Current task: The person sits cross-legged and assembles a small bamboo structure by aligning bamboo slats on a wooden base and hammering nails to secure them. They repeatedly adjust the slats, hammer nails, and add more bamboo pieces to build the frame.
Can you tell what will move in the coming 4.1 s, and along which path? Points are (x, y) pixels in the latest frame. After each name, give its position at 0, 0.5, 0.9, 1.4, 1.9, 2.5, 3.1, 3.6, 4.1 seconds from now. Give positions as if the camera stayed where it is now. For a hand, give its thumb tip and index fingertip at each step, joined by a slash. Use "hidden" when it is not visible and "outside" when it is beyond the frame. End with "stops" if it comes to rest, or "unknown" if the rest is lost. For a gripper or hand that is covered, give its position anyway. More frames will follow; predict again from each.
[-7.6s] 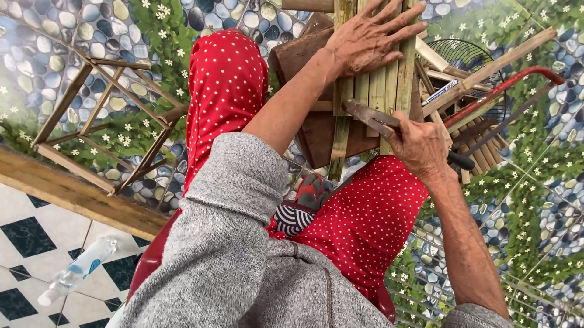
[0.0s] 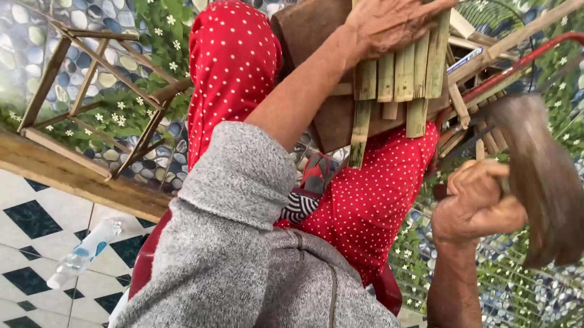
claw hammer with black handle: (520, 182) (430, 152) (420, 135) outside (507, 71) (495, 46) (494, 45) (462, 39) (472, 35)
bamboo slat panel with legs: hidden hidden hidden (397, 32) (392, 30) (404, 25) (421, 17) (402, 21) (406, 18)
right hand: (494, 178)/(472, 154) (418, 137)/(403, 115) (405, 134)/(412, 126) outside (526, 39)/(501, 59) (501, 17)/(499, 13) (505, 6)/(499, 4) (469, 1)/(461, 5) outside

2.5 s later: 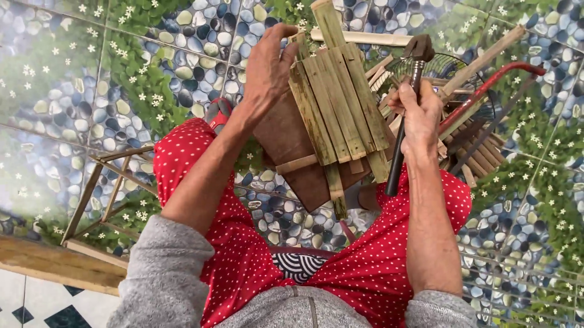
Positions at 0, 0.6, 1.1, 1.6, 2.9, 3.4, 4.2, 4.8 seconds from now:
claw hammer with black handle: (409, 105) (408, 103) (385, 104) (390, 100) (383, 114) (354, 114) (368, 109) (415, 115)
bamboo slat panel with legs: (338, 105) (340, 102) (335, 103) (333, 103) (320, 108) (280, 76) (278, 71) (327, 93)
left hand: (298, 43)/(296, 34) (285, 64)/(282, 52) (298, 102)/(293, 97) (305, 96)/(306, 95) (295, 80)/(297, 86) (229, 48)/(242, 48) (231, 50)/(240, 48) (290, 75)/(294, 78)
right hand: (403, 86)/(402, 83) (403, 78)/(400, 77) (378, 80)/(376, 82) (379, 78)/(378, 77) (374, 89)/(370, 86) (347, 115)/(351, 110) (359, 99)/(359, 103) (409, 84)/(407, 86)

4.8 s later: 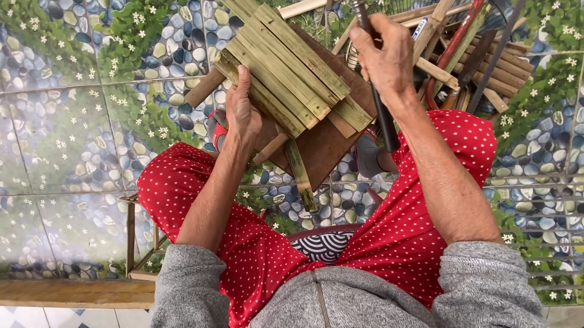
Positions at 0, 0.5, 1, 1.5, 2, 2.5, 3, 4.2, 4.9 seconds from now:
claw hammer with black handle: (373, 59) (359, 68) (344, 81) (340, 83) (318, 93) (326, 59) (285, 40) (287, 22) (301, 24)
bamboo slat panel with legs: (283, 71) (282, 70) (280, 69) (280, 71) (268, 78) (274, 79) (275, 90) (270, 77) (270, 73)
narrow dark green bamboo strip: (296, 164) (296, 164) (296, 164) (296, 164) (296, 164) (296, 164) (296, 164) (262, 139) (260, 126)
left hand: (241, 67)/(251, 68) (261, 73)/(238, 93) (260, 84)/(252, 101) (256, 85)/(253, 92) (236, 84)/(232, 88) (262, 108)/(263, 106) (279, 153)/(274, 144) (274, 184)/(263, 147) (258, 167)/(262, 138)
right hand: (353, 30)/(355, 33) (337, 44)/(342, 54) (328, 58)/(331, 63) (322, 59)/(325, 61) (301, 81)/(307, 80) (316, 62)/(313, 59) (286, 50)/(284, 48) (286, 31)/(280, 31) (308, 31)/(301, 28)

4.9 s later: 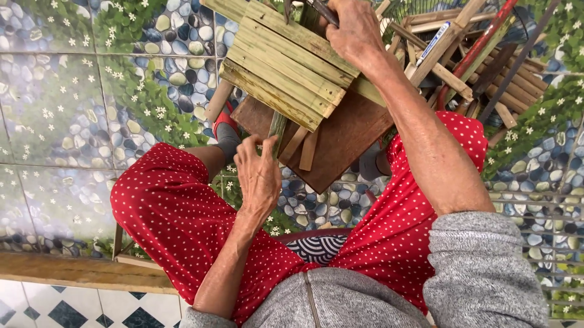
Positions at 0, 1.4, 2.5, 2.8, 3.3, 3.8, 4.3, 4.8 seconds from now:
claw hammer with black handle: (328, 16) (354, 4) (306, 9) (342, 26) (356, 31) (382, 48) (382, 57) (378, 98)
bamboo slat panel with legs: (287, 66) (286, 75) (286, 72) (296, 74) (298, 74) (295, 76) (302, 76) (302, 81)
narrow dark green bamboo strip: (277, 126) (258, 162) stops
left hand: (267, 166)/(274, 136) (299, 115)/(290, 96) (310, 97)/(271, 51) (321, 112)/(297, 63) (325, 119)/(313, 75) (314, 114)/(313, 78) (309, 105)/(263, 48) (284, 90)/(258, 53)
right hand: (334, 25)/(327, 20) (346, 9)/outside (299, 15)/(300, 11) (341, 32)/(341, 35) (352, 40)/(352, 40) (375, 61)/(376, 54) (372, 63)/(375, 60) (361, 90)/(360, 87)

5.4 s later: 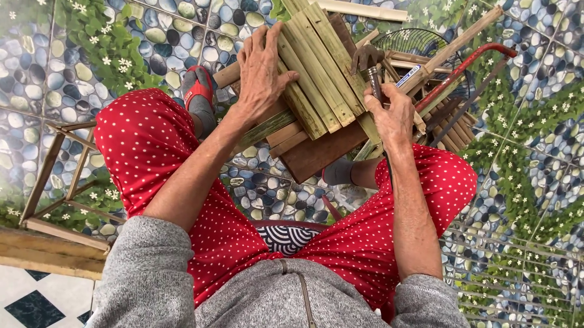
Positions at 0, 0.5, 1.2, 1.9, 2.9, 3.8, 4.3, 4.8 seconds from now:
claw hammer with black handle: (378, 100) (384, 101) (375, 149) (369, 152) (364, 147) (366, 144) (369, 146) (384, 140)
left hand: (299, 75)/(279, 24) (289, 63)/(280, 26) (335, 84)/(346, 49) (272, 37)/(267, 14) (334, 75)/(335, 32) (339, 60)/(343, 27) stops
right hand: (367, 98)/(367, 95) (371, 92)/(370, 89) (375, 136)/(367, 131) (370, 130)/(370, 123) (363, 136)/(364, 119) (354, 136)/(354, 143) (360, 133)/(359, 127) (375, 123)/(371, 122)

